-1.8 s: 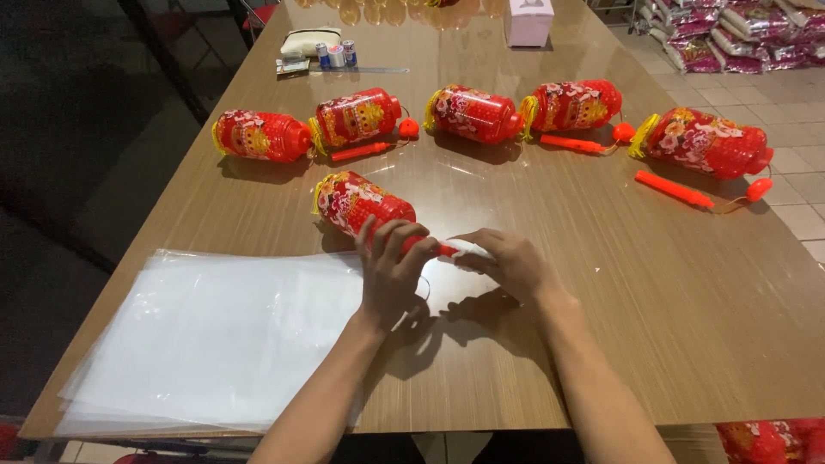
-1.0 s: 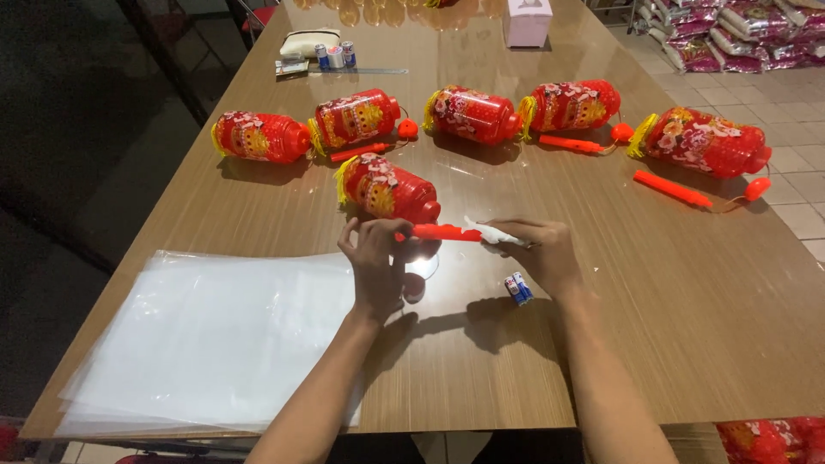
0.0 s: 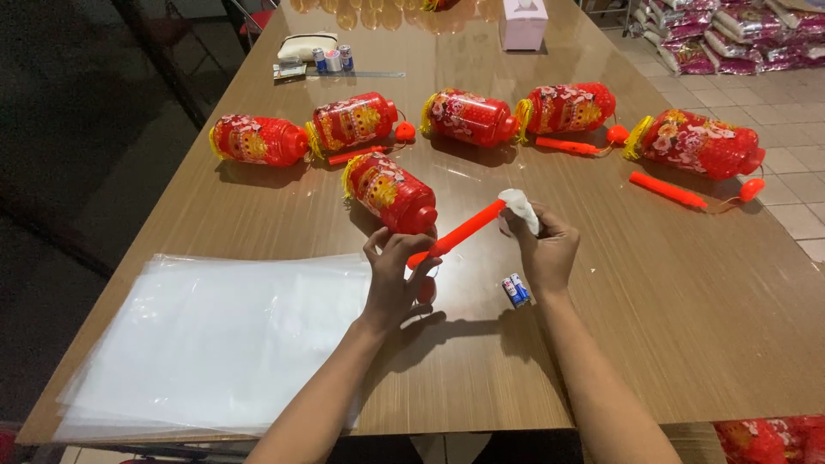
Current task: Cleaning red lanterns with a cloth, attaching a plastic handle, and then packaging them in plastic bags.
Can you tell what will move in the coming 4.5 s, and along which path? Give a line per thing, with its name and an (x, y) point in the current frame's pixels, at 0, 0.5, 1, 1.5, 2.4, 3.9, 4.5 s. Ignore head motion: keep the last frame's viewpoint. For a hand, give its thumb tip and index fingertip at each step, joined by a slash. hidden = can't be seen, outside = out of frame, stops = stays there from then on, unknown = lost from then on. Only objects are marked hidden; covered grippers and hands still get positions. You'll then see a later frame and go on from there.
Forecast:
orange-red plastic handle tube: (464, 231) (445, 243) (449, 237) (455, 230) (465, 249) (457, 255) (463, 247)
white wiping cloth: (520, 209) (473, 220) (491, 259) (501, 253) (507, 249) stops
left hand: (442, 259)/(433, 243) (438, 254)/(437, 234) (423, 244)/(424, 230) (417, 241)/(421, 229) (438, 256)/(438, 250) (436, 266)/(430, 258) (438, 261)/(428, 253)
right hand: (501, 213)/(506, 210) (466, 241)/(457, 215) (482, 248)/(477, 229) (491, 243)/(488, 225) (470, 254)/(463, 238) (464, 263)/(456, 246) (467, 264)/(471, 237)

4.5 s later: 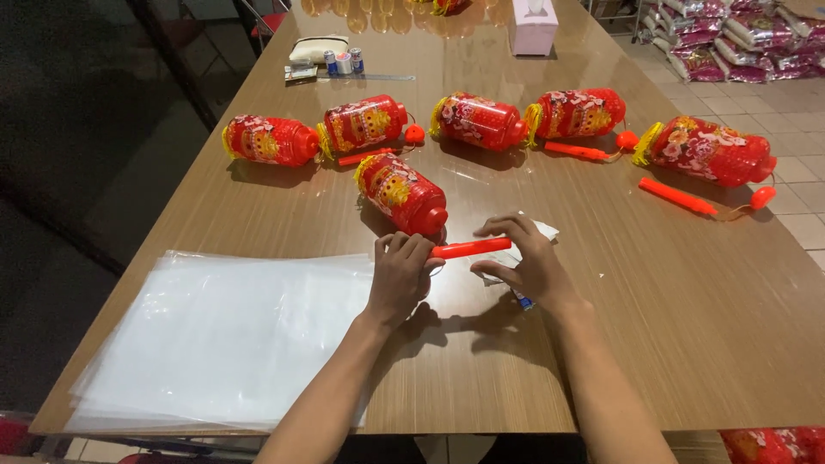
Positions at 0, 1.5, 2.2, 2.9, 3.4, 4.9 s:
orange-red plastic handle tube: (470, 247) (490, 239) (441, 238) (450, 250) (465, 263) (466, 263)
blue and white battery: (521, 300) (521, 300) (521, 300) (517, 258) (500, 232) hidden
left hand: (445, 261)/(435, 253) (462, 299)/(452, 284) (445, 259)/(443, 241) (455, 269)/(448, 249) (465, 279)/(464, 256) (467, 283)/(466, 254)
right hand: (474, 265)/(479, 238) (480, 246)/(487, 223) (518, 319)/(512, 271) (513, 285)/(510, 236) (497, 245)/(508, 228) (474, 259)/(485, 225)

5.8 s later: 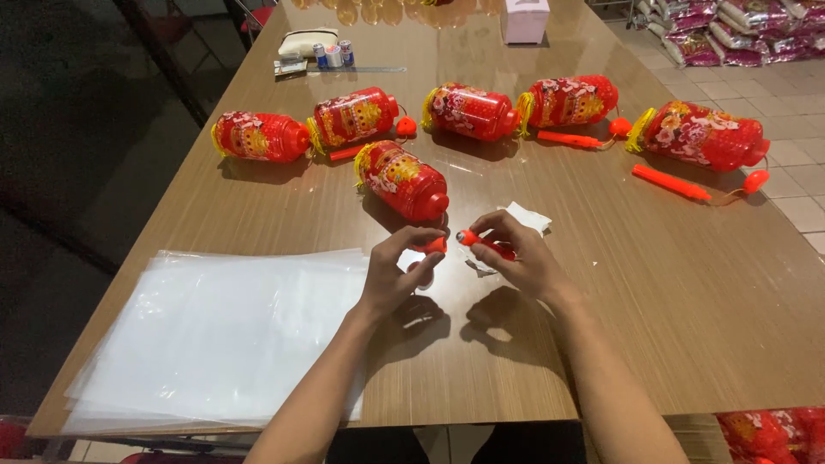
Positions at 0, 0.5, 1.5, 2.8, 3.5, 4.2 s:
orange-red plastic handle tube: (486, 244) (479, 250) (471, 255) (466, 254) stops
right hand: (472, 251)/(473, 229) (464, 263)/(463, 239) (451, 258)/(451, 246) (453, 247)/(451, 240) (460, 256)/(463, 238) (467, 244)/(468, 257)

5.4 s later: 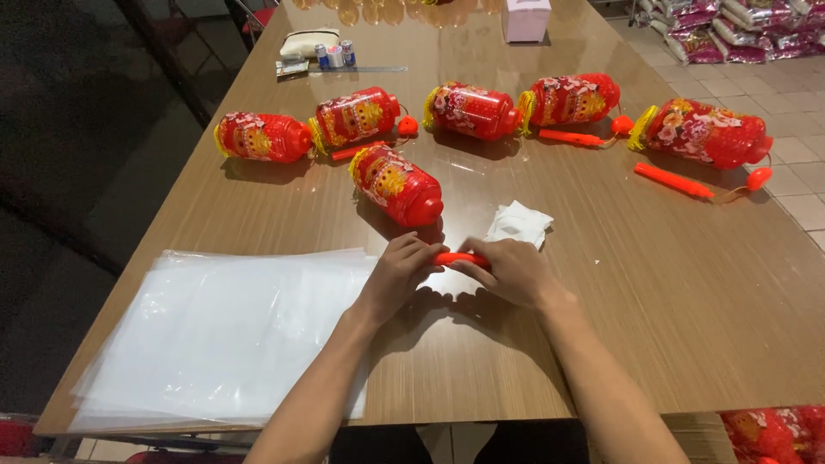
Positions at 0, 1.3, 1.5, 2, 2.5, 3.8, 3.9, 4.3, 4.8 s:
red lantern with yellow tassel: (397, 186) (407, 203) (413, 209) (412, 243) stops
orange-red plastic handle tube: (465, 260) (498, 259) (520, 216) (487, 213) (492, 231) (501, 236) stops
small red handle cap: hidden (475, 257) (519, 183) (477, 188) (489, 194) (499, 200) stops
left hand: (442, 267)/(445, 249) (390, 251)/(402, 190) (430, 248)/(373, 180) (371, 214)/(403, 201) (362, 200)/(410, 206) (369, 202)/(420, 211) (366, 205)/(421, 213) (362, 203)/(414, 211) (358, 204)/(414, 211)
right hand: (455, 263)/(460, 257) (502, 275)/(483, 278) (540, 210)/(495, 227) (493, 215)/(469, 220) (494, 213)/(474, 215) (507, 203)/(483, 218) (505, 204)/(483, 219) stops

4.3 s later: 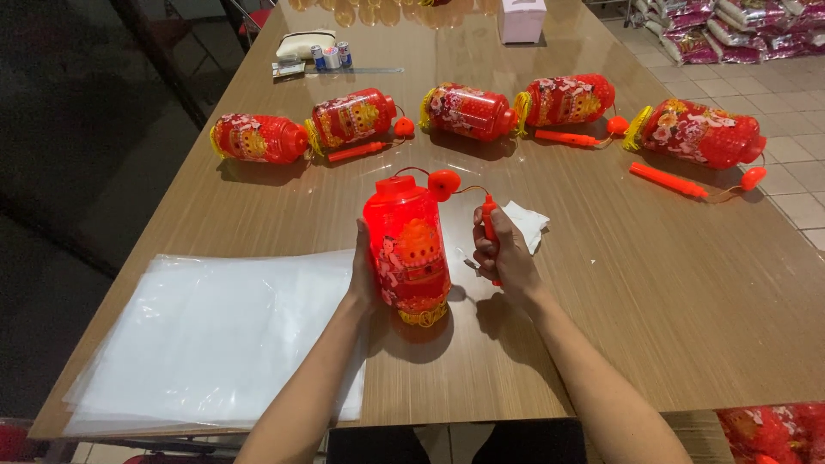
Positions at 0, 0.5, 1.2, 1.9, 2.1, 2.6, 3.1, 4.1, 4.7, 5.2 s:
left hand: (358, 204)/(410, 212) (353, 206)/(410, 212) (351, 208)/(404, 210) (348, 214)/(404, 213) (352, 210)/(412, 211) (348, 216)/(419, 214) (368, 204)/(381, 197) (349, 213)/(397, 205) (341, 209)/(399, 206) (352, 217)/(371, 190)
right hand: (497, 208)/(474, 223) (497, 210)/(476, 223) (496, 211)/(473, 224) (497, 209)/(475, 222) (497, 210)/(474, 223) (495, 210)/(474, 223) (495, 211)/(472, 223) (493, 211)/(470, 223) (477, 228)/(463, 217) (483, 224)/(468, 210)

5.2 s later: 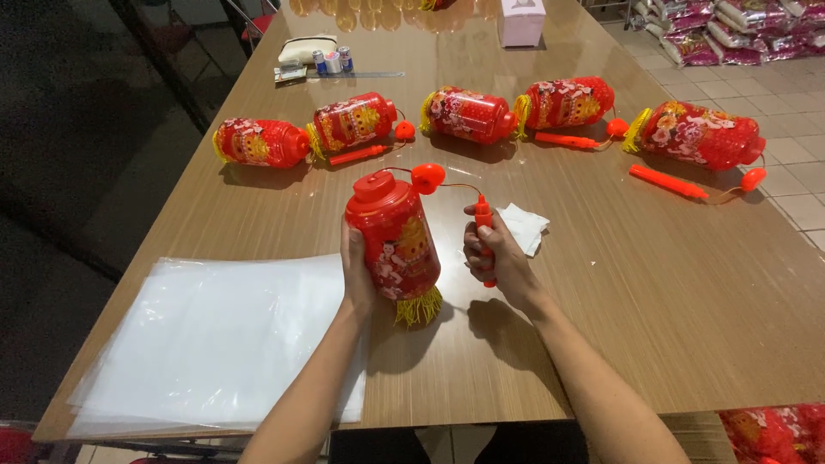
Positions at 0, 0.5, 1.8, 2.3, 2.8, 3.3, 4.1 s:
red lantern with yellow tassel: (393, 238) (388, 227) (392, 205) stops
orange-red plastic handle tube: (485, 241) (499, 223) (469, 265) (453, 258) (455, 251) stops
small red handle cap: (482, 205) (495, 197) hidden hidden hidden hidden (424, 269)
left hand: (352, 220)/(371, 193) (414, 249)/(398, 199) (448, 271)/(439, 267) (438, 265)/(430, 259) (429, 258)/(427, 256) (426, 256)/(425, 253) (425, 252)/(422, 258)
right hand: (483, 227)/(468, 213) (495, 218)/(493, 194) (455, 271)/(455, 260) (459, 256)/(453, 251) (465, 251)/(458, 240) (456, 257)/(455, 230) (454, 260)/(451, 243)

